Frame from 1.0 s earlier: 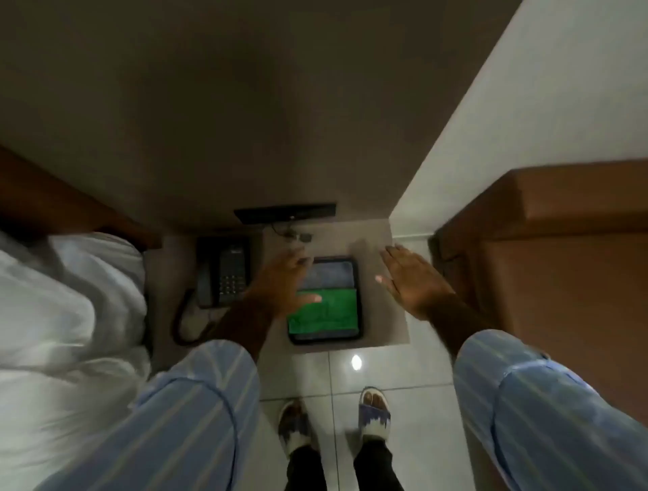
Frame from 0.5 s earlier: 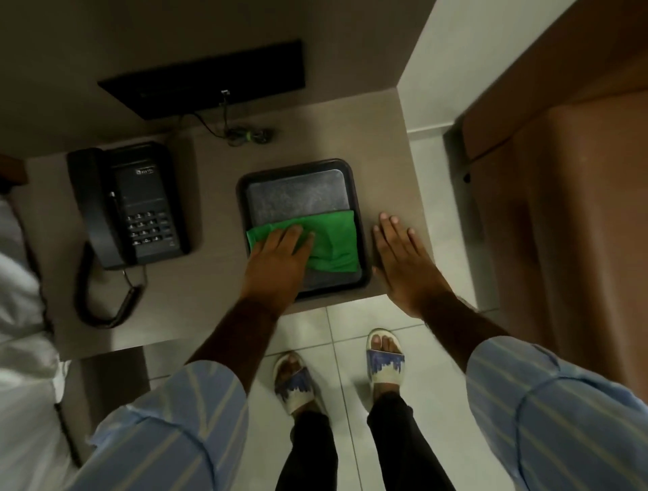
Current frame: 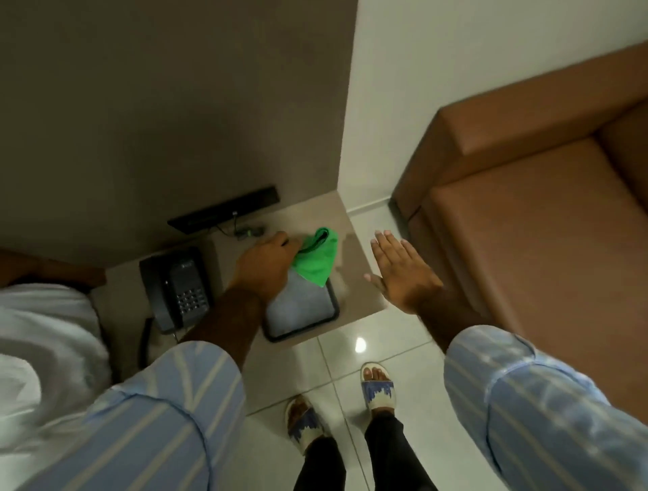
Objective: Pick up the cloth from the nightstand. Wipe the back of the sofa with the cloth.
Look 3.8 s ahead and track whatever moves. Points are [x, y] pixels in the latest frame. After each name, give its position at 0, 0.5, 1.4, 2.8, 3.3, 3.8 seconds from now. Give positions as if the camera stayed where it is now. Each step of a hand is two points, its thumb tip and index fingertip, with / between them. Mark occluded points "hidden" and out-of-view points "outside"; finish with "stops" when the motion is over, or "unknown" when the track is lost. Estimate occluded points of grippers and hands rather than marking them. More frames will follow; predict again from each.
green cloth: [315, 257] outside hidden outside outside outside
left hand: [280, 263]/[298, 242] outside unknown
right hand: [367, 269]/[376, 236] outside unknown

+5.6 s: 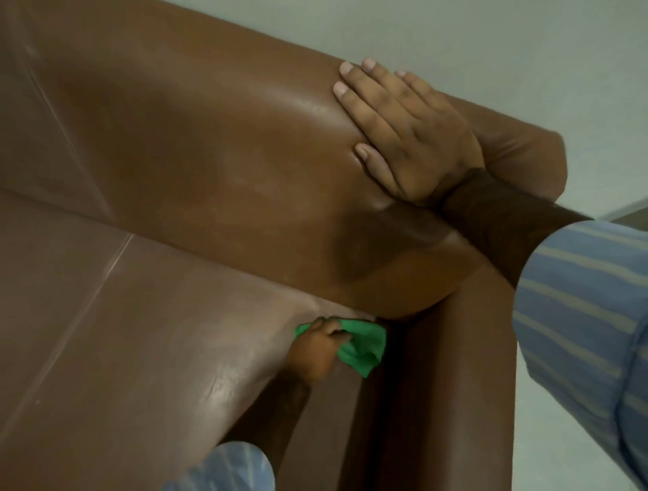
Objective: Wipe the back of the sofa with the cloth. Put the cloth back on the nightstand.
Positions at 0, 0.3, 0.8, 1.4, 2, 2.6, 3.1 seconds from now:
green cloth: [354, 342] [217, 291] [258, 306] hidden hidden outside outside
left hand: [338, 347]/[350, 330] [217, 320]/[206, 294] [238, 314]/[252, 290] unknown

